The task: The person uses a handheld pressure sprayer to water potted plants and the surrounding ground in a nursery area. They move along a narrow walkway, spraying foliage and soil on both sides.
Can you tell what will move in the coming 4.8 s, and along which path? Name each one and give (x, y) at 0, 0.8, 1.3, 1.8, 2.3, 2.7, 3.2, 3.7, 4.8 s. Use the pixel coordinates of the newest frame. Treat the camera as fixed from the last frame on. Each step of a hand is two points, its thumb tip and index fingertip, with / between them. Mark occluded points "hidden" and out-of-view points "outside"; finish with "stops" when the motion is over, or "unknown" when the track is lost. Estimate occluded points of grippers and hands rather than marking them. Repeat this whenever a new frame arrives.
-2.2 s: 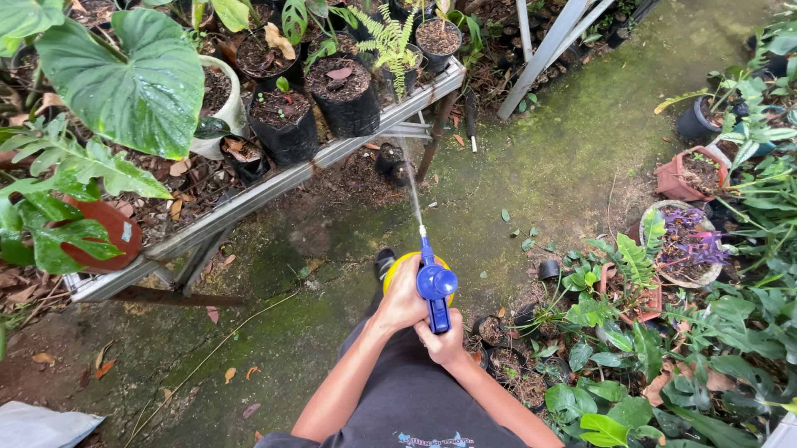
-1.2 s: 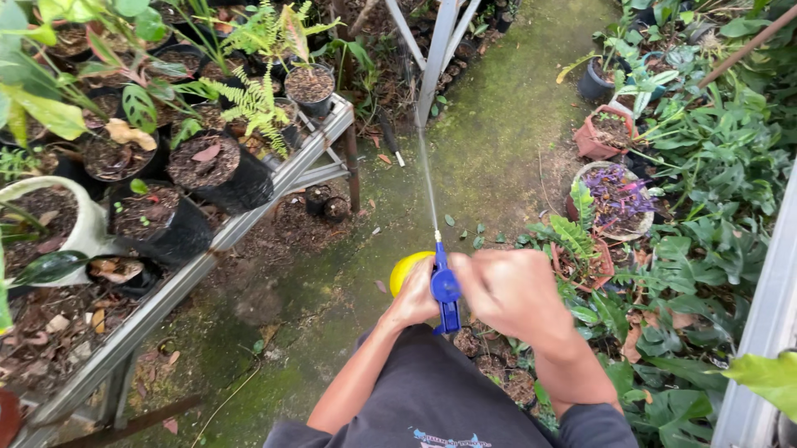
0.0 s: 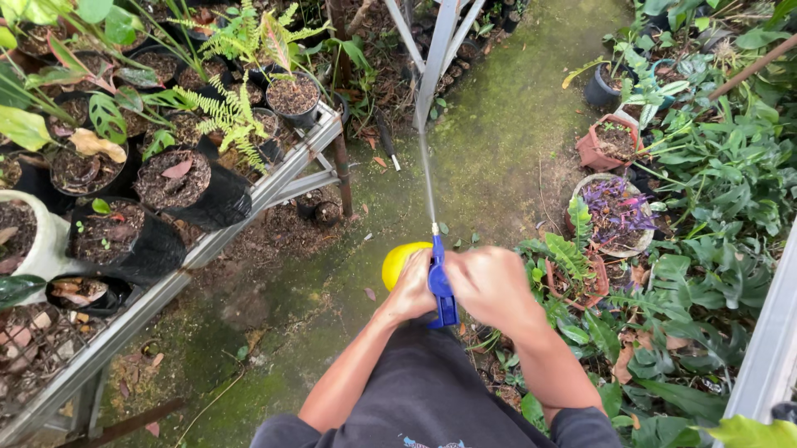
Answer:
yellow and blue pressure sprayer: (426, 277) (448, 247) (461, 214) (464, 186) (443, 165) (417, 119) (367, 97) (393, 96) (443, 122)
left hand: (447, 284)/(444, 257) (463, 261)/(459, 239) (480, 221)/(463, 199) (483, 184)/(473, 166) (464, 169)/(449, 137) (441, 118)/(422, 91) (380, 89)/(365, 70) (406, 98)/(401, 69) (458, 121)/(458, 97)
right hand: (454, 267)/(463, 280) (461, 225)/(468, 237) (496, 193)/(490, 200) (464, 235)/(466, 234) (442, 208)/(453, 218) (419, 165)/(427, 173) (370, 139)/(377, 147) (382, 136)/(387, 144) (428, 163)/(431, 171)

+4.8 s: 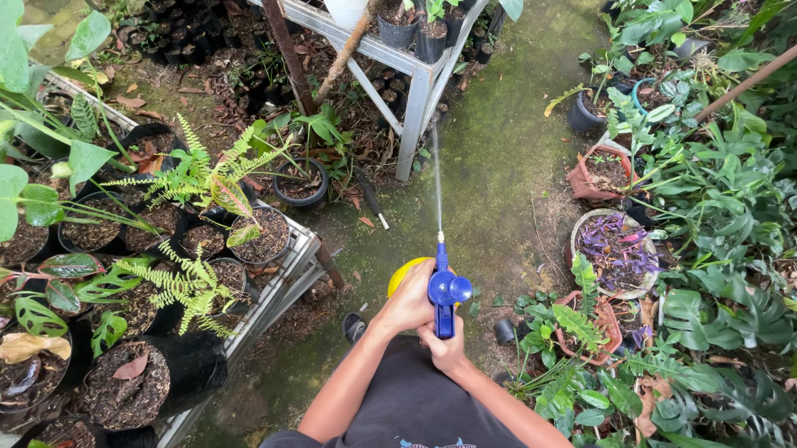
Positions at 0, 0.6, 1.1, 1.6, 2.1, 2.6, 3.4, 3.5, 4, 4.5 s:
yellow and blue pressure sprayer: (433, 289) (456, 296) (491, 314) (527, 339) (543, 339) (556, 288) (564, 227) (563, 222) (553, 197) (546, 195)
left hand: (452, 306)/(448, 274) (475, 316)/(469, 280) (511, 332)/(508, 301) (551, 359)/(540, 326) (571, 358)/(559, 330) (583, 302)/(573, 275) (589, 235)/(579, 207) (588, 230)/(579, 199) (580, 203)/(562, 178) (574, 201)/(551, 175)
right hand: (422, 326)/(426, 338) (437, 329)/(441, 344) (467, 347)/(470, 363) (505, 371)/(512, 390) (520, 373)/(524, 390) (533, 322)/(538, 337) (545, 263)/(552, 277) (544, 258)/(552, 273) (540, 235)/(549, 246) (538, 229)/(545, 241)

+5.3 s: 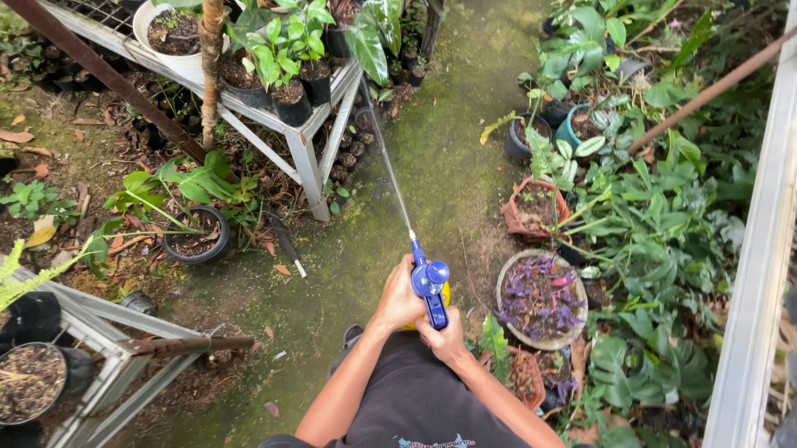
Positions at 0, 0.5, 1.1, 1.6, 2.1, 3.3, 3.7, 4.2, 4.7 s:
yellow and blue pressure sprayer: (425, 284) (483, 241) (526, 226) (549, 188) (568, 149) (556, 102) (543, 102) (549, 70) (590, 48)
left hand: (443, 296)/(424, 261) (508, 250)/(489, 221) (551, 234)/(535, 206) (573, 193)/(559, 167) (589, 153)/(577, 128) (578, 102)/(565, 80) (561, 105)/(547, 84) (548, 88)/(530, 78) (582, 64)/(567, 55)
right hand: (419, 322)/(430, 336) (476, 277)/(486, 292) (515, 261)/(521, 275) (535, 222)/(540, 236) (552, 179)/(557, 192) (543, 136)/(543, 145) (589, 69)/(577, 68) (575, 31)/(582, 39) (627, 3)/(628, 18)

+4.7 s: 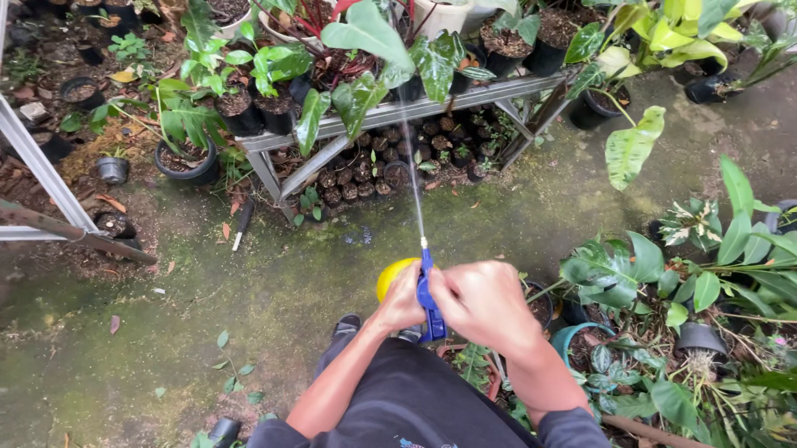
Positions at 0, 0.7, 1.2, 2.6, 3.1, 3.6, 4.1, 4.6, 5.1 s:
yellow and blue pressure sprayer: (421, 292) (430, 313) (377, 334) (292, 376) (306, 363) (327, 345) (315, 364) (284, 377) (258, 389)
left hand: (439, 299)/(432, 277) (451, 313)/(442, 295) (408, 341)/(401, 320) (322, 370)/(321, 340) (319, 386)/(314, 342) (331, 376)/(324, 327) (301, 401)/(320, 348) (267, 414)/(284, 359) (251, 413)/(255, 361)
right hand: (441, 284)/(450, 300) (413, 295)/(424, 303) (349, 323)/(365, 329) (269, 352)/(280, 354) (279, 430)/(287, 413) (324, 384)/(334, 402) (300, 412)/(306, 418) (280, 415)/(290, 430) (260, 423)/(267, 438)

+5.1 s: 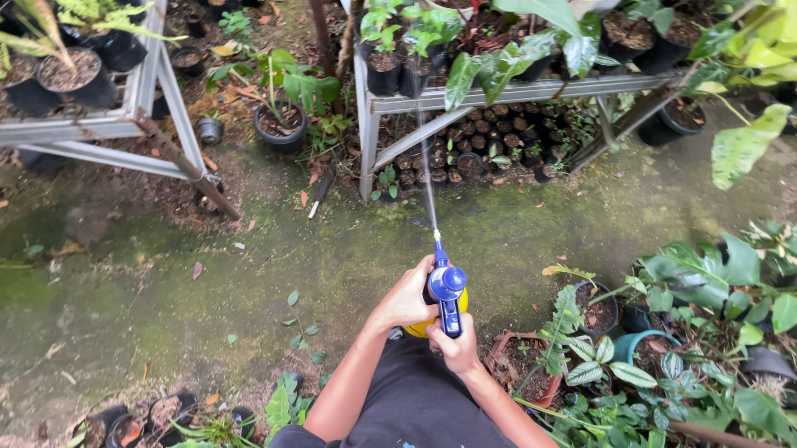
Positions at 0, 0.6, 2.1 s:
yellow and blue pressure sprayer: (440, 291) (368, 290) (392, 310)
left hand: (444, 305)/(448, 262) (375, 277)/(366, 250) (394, 306)/(388, 272)
right hand: (431, 326)/(437, 340) (368, 295)/(377, 296) (391, 325)/(397, 326)

